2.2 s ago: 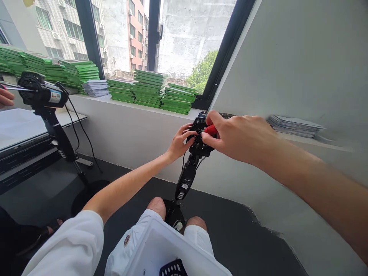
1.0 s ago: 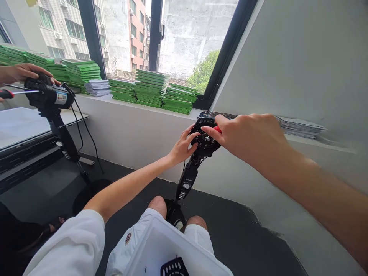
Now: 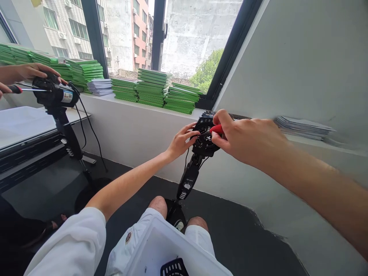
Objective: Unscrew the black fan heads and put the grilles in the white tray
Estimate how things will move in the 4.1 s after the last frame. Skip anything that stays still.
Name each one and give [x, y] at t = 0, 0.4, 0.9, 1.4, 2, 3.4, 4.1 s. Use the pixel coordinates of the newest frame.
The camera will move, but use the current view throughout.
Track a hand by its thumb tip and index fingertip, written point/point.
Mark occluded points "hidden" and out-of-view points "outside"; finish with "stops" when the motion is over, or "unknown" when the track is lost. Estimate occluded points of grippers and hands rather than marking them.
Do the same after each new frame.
right hand: [214, 129]/[219, 122] [210, 130]/[217, 127] [210, 132]/[214, 123] [211, 134]/[215, 125] [210, 128]/[221, 125] [209, 130]/[221, 129] [203, 130]/[214, 127]

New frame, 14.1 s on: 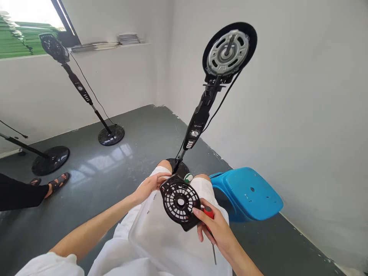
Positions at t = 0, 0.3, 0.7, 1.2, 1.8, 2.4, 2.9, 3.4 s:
red-handled screwdriver: [209, 217] [210, 223] [204, 215] [263, 150] [301, 39] [271, 56] [266, 65] [277, 66]
black plastic fan grille: [181, 202] [183, 201] [179, 211] [214, 134] [248, 28] [238, 45] [239, 46] [242, 43]
left hand: [158, 177]/[170, 176] [174, 187]/[177, 173] [179, 190]/[182, 174] [195, 126]/[193, 114] [223, 29]/[222, 24] [212, 47]/[220, 41] [221, 43]/[223, 35] [228, 45]/[225, 37]
right hand: [190, 206]/[190, 209] [193, 207]/[192, 207] [189, 206]/[187, 202] [235, 136]/[230, 136] [272, 16]/[266, 32] [256, 39]/[263, 38] [252, 51]/[261, 40] [265, 43]/[260, 46]

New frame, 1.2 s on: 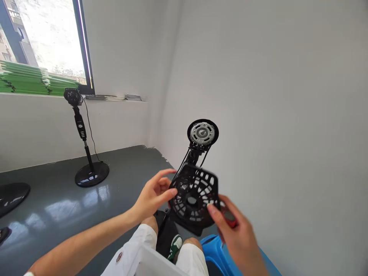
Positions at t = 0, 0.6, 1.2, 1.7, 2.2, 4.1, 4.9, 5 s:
red-handled screwdriver: [229, 219] [234, 144] [224, 142] [222, 146] [228, 149] outside [131, 269] [134, 270]
black plastic fan grille: [193, 199] [207, 131] [204, 132] [205, 132] [207, 132] [200, 131] stops
left hand: [178, 191]/[177, 175] [194, 126]/[194, 122] [189, 128]/[194, 125] [195, 127]/[196, 121] [199, 129]/[197, 123] [144, 229]/[149, 225] [143, 226]/[149, 222] [144, 226]/[148, 222]
right hand: [208, 203]/[206, 199] [218, 131]/[218, 131] [213, 133]/[218, 130] [213, 137]/[217, 130] [219, 136]/[217, 133] outside/[137, 275] [132, 266]/[126, 270] [134, 270]/[129, 272]

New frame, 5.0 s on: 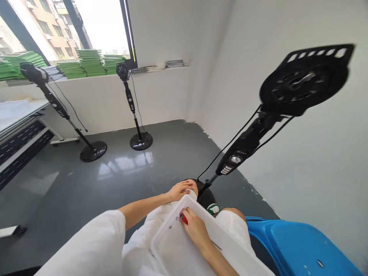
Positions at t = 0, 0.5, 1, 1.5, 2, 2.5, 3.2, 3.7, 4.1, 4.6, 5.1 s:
red-handled screwdriver: [185, 219] [326, 185] outside [365, 90] outside outside outside outside outside outside outside
black plastic fan grille: [305, 80] [305, 80] [313, 88] [314, 90] [318, 89] [323, 88] [323, 89] [321, 89] [320, 89] stops
left hand: [190, 191]/[194, 190] [227, 127]/[230, 120] [306, 69]/[304, 57] [310, 68]/[316, 59] [308, 90]/[326, 65] [331, 91]/[336, 84] [332, 91]/[335, 87] [329, 93]/[336, 87] [327, 93]/[336, 87] [329, 93]/[339, 86] [329, 93]/[335, 88]
right hand: [184, 219]/[180, 219] [289, 170]/[291, 172] [339, 88]/[341, 97] [322, 94]/[345, 95] [325, 86]/[343, 79] [342, 77]/[346, 79] unknown

